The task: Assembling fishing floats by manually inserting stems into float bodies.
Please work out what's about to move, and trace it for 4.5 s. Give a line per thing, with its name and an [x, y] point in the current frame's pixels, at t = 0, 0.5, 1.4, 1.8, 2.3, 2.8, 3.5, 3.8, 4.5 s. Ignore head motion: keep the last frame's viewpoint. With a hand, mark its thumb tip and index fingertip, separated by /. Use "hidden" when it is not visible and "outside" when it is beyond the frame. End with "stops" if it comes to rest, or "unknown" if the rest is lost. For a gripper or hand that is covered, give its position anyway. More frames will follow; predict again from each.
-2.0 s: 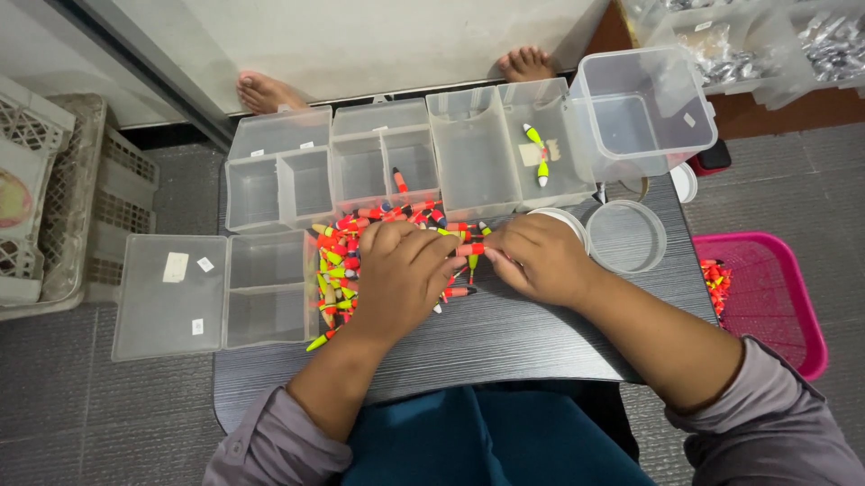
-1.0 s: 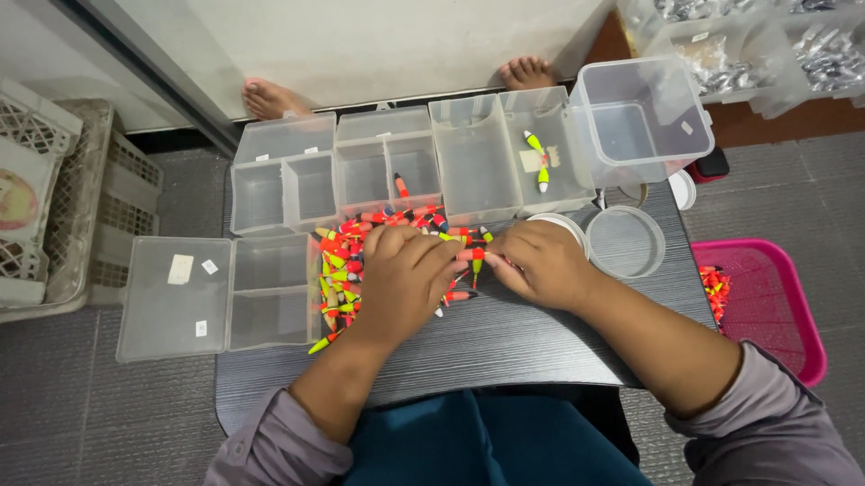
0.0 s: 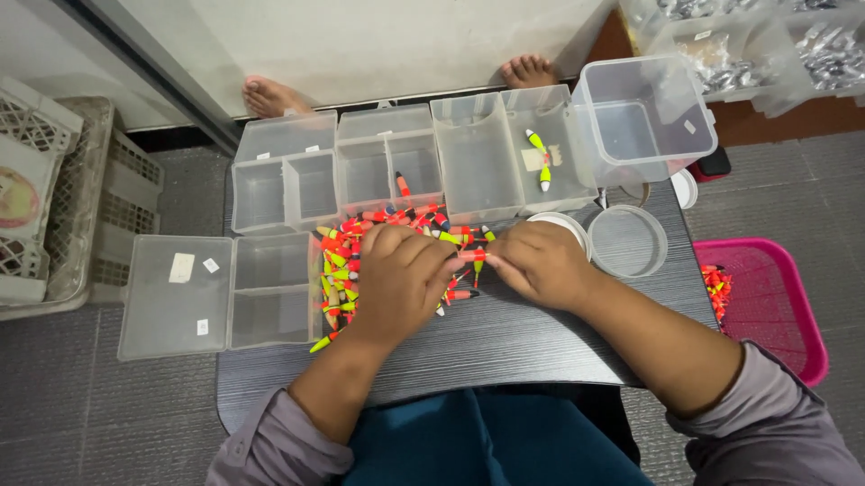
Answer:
orange float with black tip: [473, 255] [445, 221] [426, 167] stops
left hand: [463, 263]/[459, 247] [428, 238]/[429, 225] [430, 243]/[441, 216] [467, 270]/[468, 258] stops

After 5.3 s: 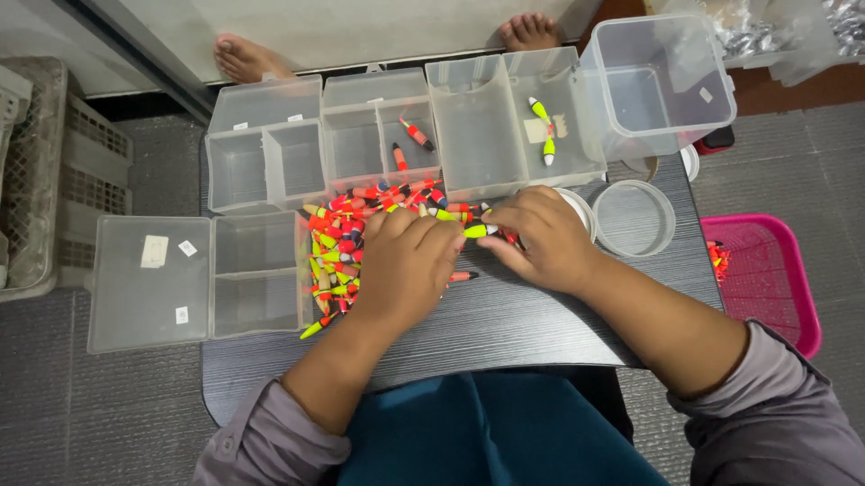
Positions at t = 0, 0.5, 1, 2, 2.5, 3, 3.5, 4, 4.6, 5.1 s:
yellow float with white tip: [478, 231] [479, 236] [477, 232] [512, 177] [544, 138] stops
orange float with black tip: [462, 275] [462, 275] [462, 275] [462, 275] [462, 275] [472, 229] stops
thin red and silver float: hidden hidden hidden [507, 229] [507, 229] [507, 229] [507, 229] [490, 268] [488, 279] [488, 279]
left hand: [464, 241]/[462, 230] [465, 242]/[464, 230] [464, 239]/[460, 229] [460, 237]/[458, 199] [453, 232]/[451, 221] [452, 241]/[455, 226] [451, 236]/[456, 225] stops
right hand: [482, 243]/[485, 217] [487, 237]/[489, 233] [482, 239]/[485, 218] [515, 193]/[531, 175] [465, 273]/[473, 252] [477, 232]/[480, 220] [481, 230]/[484, 219] [486, 224]/[492, 215] [482, 234]/[490, 217] [482, 233]/[487, 217]

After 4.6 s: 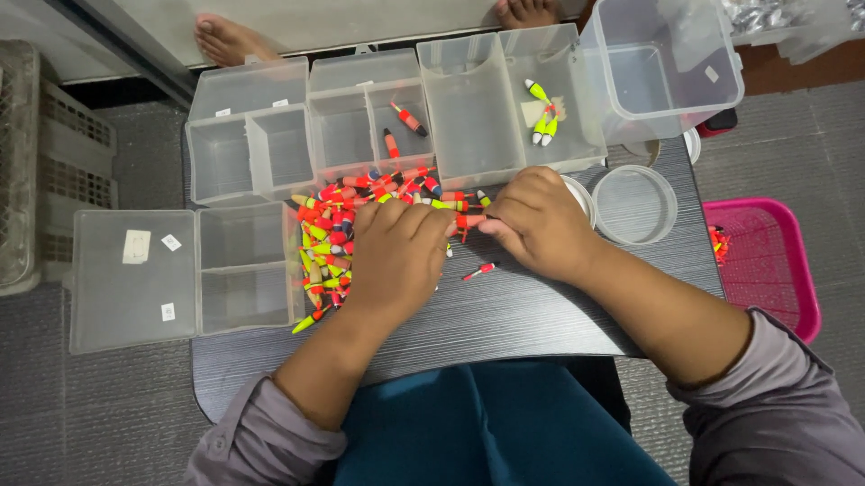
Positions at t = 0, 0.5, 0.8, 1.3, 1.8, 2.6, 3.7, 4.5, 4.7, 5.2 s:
orange float with black tip: [470, 221] [472, 221] [473, 224] [472, 221] [473, 218] [473, 220] [401, 158] [386, 103] stops
left hand: [450, 225]/[451, 214] [446, 227]/[454, 214] [447, 230]/[456, 217] [446, 227]/[454, 214] [445, 228]/[454, 213] [445, 230]/[457, 214] [394, 190]/[404, 183] [442, 232]/[454, 213] [456, 239]/[458, 222] [457, 239]/[459, 227]
right hand: [477, 227]/[485, 210] [477, 226]/[482, 209] [478, 229]/[492, 223] [479, 228]/[486, 208] [480, 228]/[484, 208] [481, 226]/[492, 213] [483, 217]/[481, 202] [470, 239]/[471, 225] [469, 238]/[471, 220] [472, 233]/[474, 216]

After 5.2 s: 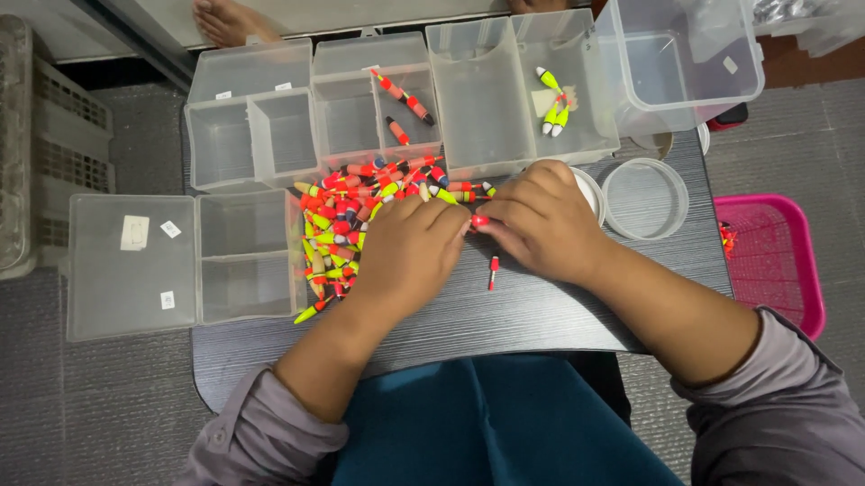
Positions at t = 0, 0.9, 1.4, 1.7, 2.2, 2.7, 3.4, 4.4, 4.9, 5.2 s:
right hand: [477, 224]/[479, 206] [475, 232]/[482, 213] [476, 232]/[480, 211] [475, 233]/[479, 209] [482, 229]/[481, 209] [477, 235]/[485, 217] [476, 237]/[479, 214] [480, 232]/[487, 220] [479, 238]/[486, 220] [481, 240]/[491, 226]

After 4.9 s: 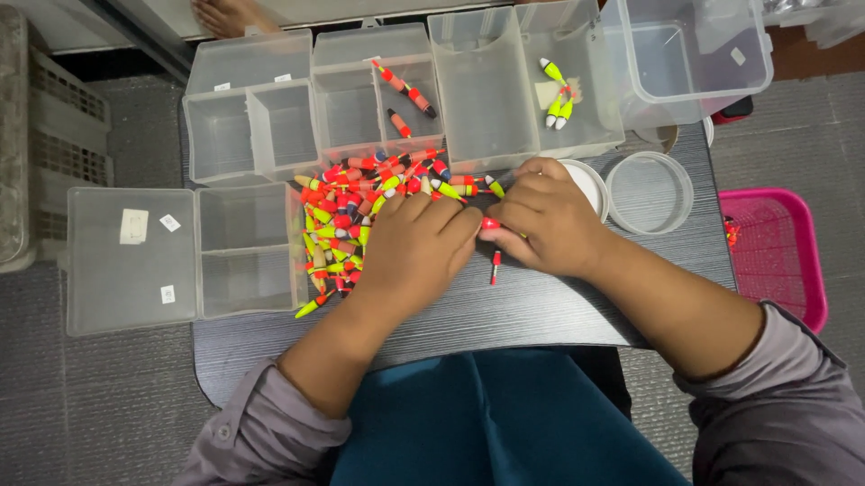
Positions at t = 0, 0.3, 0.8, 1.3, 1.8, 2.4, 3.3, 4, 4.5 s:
small round red float: [491, 224] [493, 224] [489, 220] [488, 221] [358, 129] [330, 90] stops
left hand: [478, 228]/[478, 214] [480, 229]/[477, 217] [477, 225]/[473, 213] [478, 229]/[471, 218] [355, 168]/[379, 153] [400, 185]/[414, 155] [473, 221]/[466, 200] [474, 224]/[465, 202] [470, 219]/[469, 205]
right hand: [481, 231]/[489, 214] [484, 234]/[493, 220] [481, 228]/[487, 213] [481, 229]/[485, 212] [474, 231]/[473, 209] [469, 228]/[468, 213] [479, 217]/[479, 205] stops

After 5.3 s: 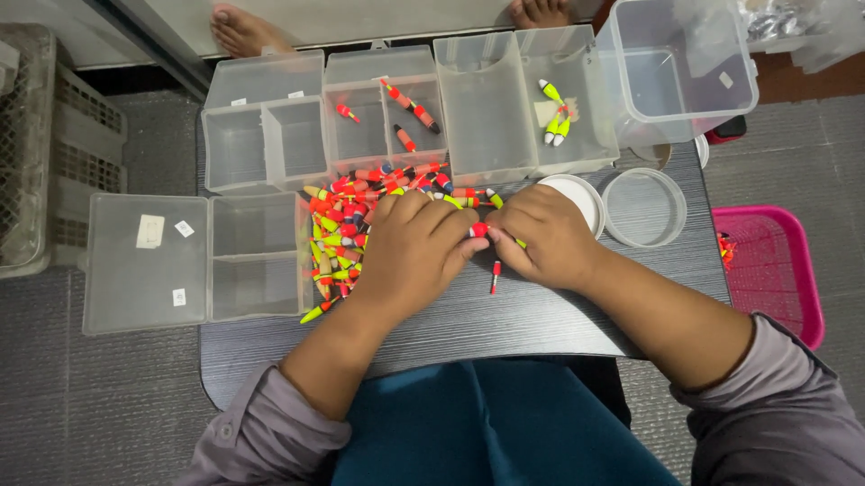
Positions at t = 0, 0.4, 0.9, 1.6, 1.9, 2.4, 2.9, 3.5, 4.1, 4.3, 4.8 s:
round red float with blue tip: [478, 229] [482, 230] [483, 231] [480, 231] [479, 229] [481, 229] [481, 227] [480, 233] [310, 130] stops
slim yellow float: [520, 243] [520, 243] [520, 243] [520, 243] [520, 243] [520, 243] [520, 243] [520, 243] [468, 251] stops
left hand: [484, 240]/[476, 216] [483, 238]/[478, 214] [482, 242]/[476, 219] [482, 240]/[471, 221] [484, 241]/[472, 218] [485, 238]/[476, 215] [483, 236]/[474, 212] [476, 236]/[474, 223] [291, 176]/[277, 141] [326, 181]/[319, 146] [467, 245]/[463, 219]
right hand: [491, 232]/[488, 222] [492, 233]/[489, 222] [494, 232]/[494, 224] [493, 235]/[491, 225] [494, 234]/[491, 223] [495, 231]/[492, 221] [495, 231]/[492, 222] [491, 234]/[490, 226] [483, 239]/[477, 225] [476, 247]/[478, 232] [477, 248]/[482, 233]

